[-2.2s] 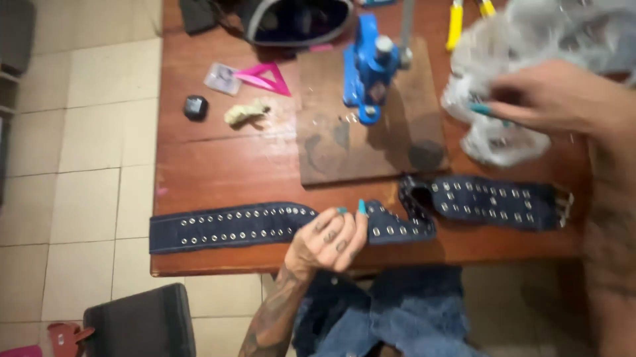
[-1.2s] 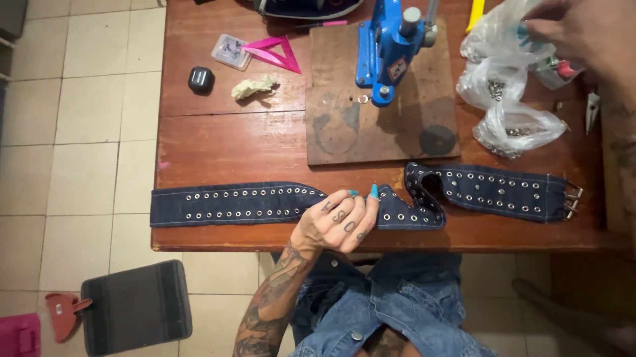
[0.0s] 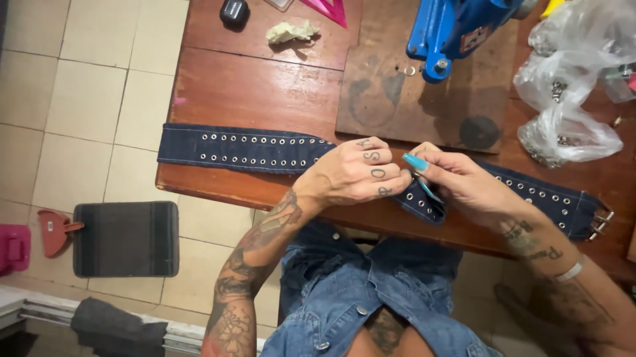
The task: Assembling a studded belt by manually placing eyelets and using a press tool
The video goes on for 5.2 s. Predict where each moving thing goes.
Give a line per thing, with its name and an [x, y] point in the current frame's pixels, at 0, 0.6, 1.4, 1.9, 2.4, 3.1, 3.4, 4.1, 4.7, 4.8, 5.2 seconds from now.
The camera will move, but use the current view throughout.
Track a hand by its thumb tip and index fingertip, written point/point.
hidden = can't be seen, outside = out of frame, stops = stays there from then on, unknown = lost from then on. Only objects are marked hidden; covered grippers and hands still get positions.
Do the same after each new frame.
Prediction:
denim belt with eyelets: [405, 188] [409, 196] [409, 198] [412, 200] [410, 200] [397, 207] [396, 207] [445, 113] [452, 62] [451, 61] [452, 69]
small metal rivet cap: [414, 174] [410, 179] [408, 183] [408, 184] [409, 185] hidden hidden [446, 107] hidden hidden hidden
left hand: [402, 175]/[409, 175] [402, 197]/[411, 185] [404, 199]/[411, 189] [405, 198]/[412, 188] [402, 191]/[412, 185] [394, 196]/[396, 191] [393, 198]/[390, 195] [439, 108]/[440, 94] [434, 53]/[436, 46] [433, 55]/[436, 47] [434, 58]/[435, 54]
right hand: [417, 164]/[409, 177] [413, 175]/[417, 198] [410, 178]/[416, 199] [410, 182]/[417, 202] [408, 177]/[415, 199] [405, 185]/[411, 209] [403, 183]/[407, 204] [465, 111]/[453, 101] [477, 53]/[477, 41] [475, 56]/[472, 44] [474, 65]/[474, 51]

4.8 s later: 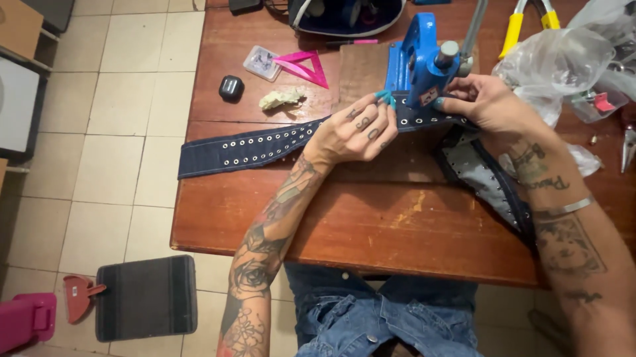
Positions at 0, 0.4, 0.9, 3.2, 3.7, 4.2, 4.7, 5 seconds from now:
denim belt with eyelets: [412, 114] [414, 120] [404, 125] [402, 117] [404, 118] [424, 202] [417, 228] [409, 222]
left hand: [389, 116]/[393, 108] [391, 118]/[393, 113] [384, 115]/[376, 74] [356, 123]/[384, 95] [363, 110]/[380, 93] [386, 201]/[395, 188] [380, 218]/[396, 205] [374, 216]/[393, 200]
right hand: [436, 104]/[433, 94] [436, 112]/[434, 101] [426, 116]/[434, 100] unknown

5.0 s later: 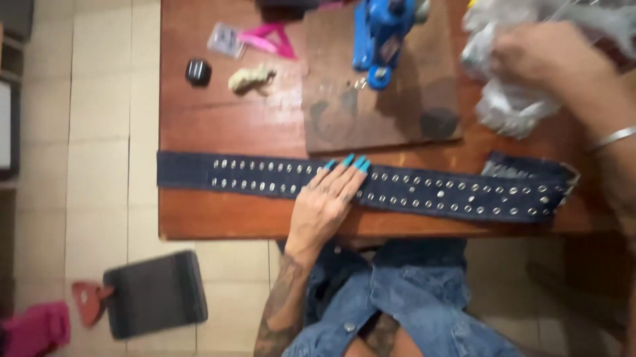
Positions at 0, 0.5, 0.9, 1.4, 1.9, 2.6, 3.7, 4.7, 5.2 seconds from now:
denim belt with eyelets: [383, 188] [388, 192] [391, 182] [381, 192] [375, 193] [378, 195] [373, 196] [374, 199] [375, 166]
left hand: [348, 187]/[364, 169] [370, 191]/[381, 177] [382, 175]/[376, 179] [384, 176]/[379, 194] [380, 176]/[379, 190] [377, 187]/[395, 172] [368, 185]/[389, 172] [372, 210]/[383, 195] [351, 164]/[355, 160]
right hand: [490, 65]/[506, 53] [530, 63]/[535, 77] [440, 202]/[443, 207] [405, 180]/[399, 198] [396, 176]/[394, 194] [388, 182]/[396, 187] [380, 195]/[385, 170] [379, 201]/[376, 194] [418, 177]/[405, 164]

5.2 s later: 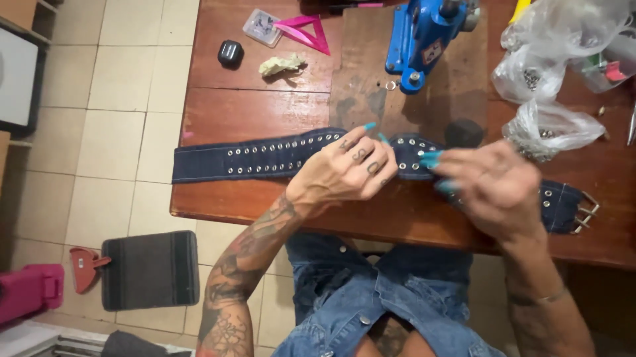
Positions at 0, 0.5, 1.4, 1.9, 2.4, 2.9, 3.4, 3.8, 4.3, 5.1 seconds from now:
denim belt with eyelets: [405, 159] [419, 139] [414, 158] [410, 159] [400, 162] [398, 161] [398, 163] [397, 167] [394, 171] [380, 185]
small metal rivet cap: hidden hidden hidden hidden hidden hidden hidden [439, 126] [421, 138] [385, 163]
left hand: [384, 152]/[386, 150] [394, 141]/[401, 129] [389, 150]/[391, 144] [386, 150]/[388, 144] [381, 150]/[382, 145] [376, 151]/[378, 146] [378, 156]/[380, 150] [378, 162]/[379, 153] [374, 162]/[377, 157] [365, 173]/[372, 167]
right hand: [449, 174]/[435, 161] [432, 113]/[431, 116] [583, 29]/[574, 25] [547, 37]/[562, 36] [543, 35]/[556, 26] [550, 40]/[549, 45] [441, 119]/[449, 118] [452, 137]/[450, 115] [452, 154]/[438, 147] [391, 156]/[402, 179]

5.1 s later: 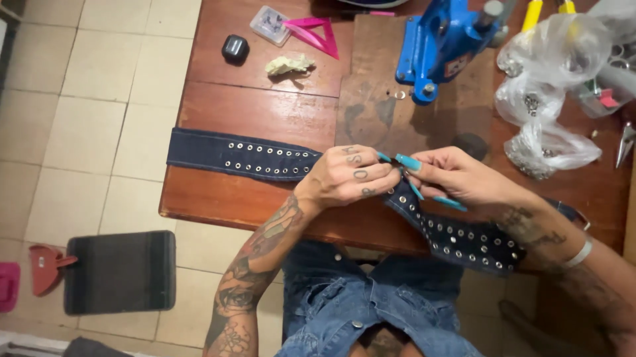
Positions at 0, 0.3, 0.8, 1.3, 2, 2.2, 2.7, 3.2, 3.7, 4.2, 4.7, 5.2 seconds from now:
denim belt with eyelets: [399, 193] [395, 198] [391, 200] [393, 201] [390, 201] [390, 203] [388, 201] [379, 208] [380, 208] [416, 171] [441, 124] [439, 81]
small metal rivet cap: [402, 171] [403, 179] [401, 182] [402, 182] [399, 182] [398, 184] [397, 185] hidden hidden hidden hidden hidden
left hand: [392, 180]/[397, 174] [377, 187]/[392, 182] [370, 191]/[393, 186] [371, 191]/[395, 187] [368, 191]/[394, 184] [369, 191]/[395, 184] [379, 187]/[395, 184] [375, 201]/[390, 193] [375, 200]/[387, 193] [410, 167]/[411, 156] [425, 121]/[430, 108] [421, 83]/[423, 75]
right hand: [408, 163]/[418, 188] [407, 170]/[416, 192] [402, 173]/[414, 195] [403, 173]/[413, 193] [402, 172]/[411, 192] [400, 172]/[410, 194] [396, 175]/[406, 197] [390, 188]/[400, 213] [388, 189]/[397, 212] [449, 146]/[419, 152] [464, 118]/[457, 116] [462, 74]/[461, 65]

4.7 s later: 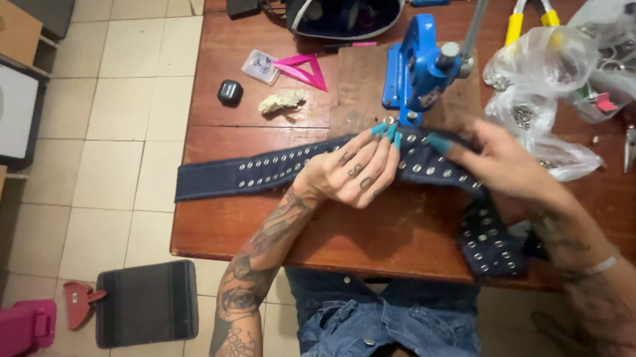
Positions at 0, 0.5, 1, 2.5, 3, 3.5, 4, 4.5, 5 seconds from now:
denim belt with eyelets: [415, 156] [411, 114] [409, 121] [414, 125] [405, 127] [403, 123] [400, 110] [410, 183] [422, 201]
metal lever of blue hand press: [476, 25] [476, 25] [476, 25] [480, 93] [458, 121] [466, 65] [470, 31] stops
left hand: [392, 162]/[397, 147] [389, 121]/[391, 114] [386, 126]/[391, 119] [411, 131]/[413, 107] [408, 133]/[409, 107] [373, 145]/[388, 96] [361, 114]/[379, 87] [370, 181]/[374, 170] [431, 229]/[427, 182]
right hand: [440, 146]/[436, 142] [435, 102]/[434, 92] [431, 112]/[440, 104] [621, 141]/[555, 147] [515, 202]/[498, 191] unknown

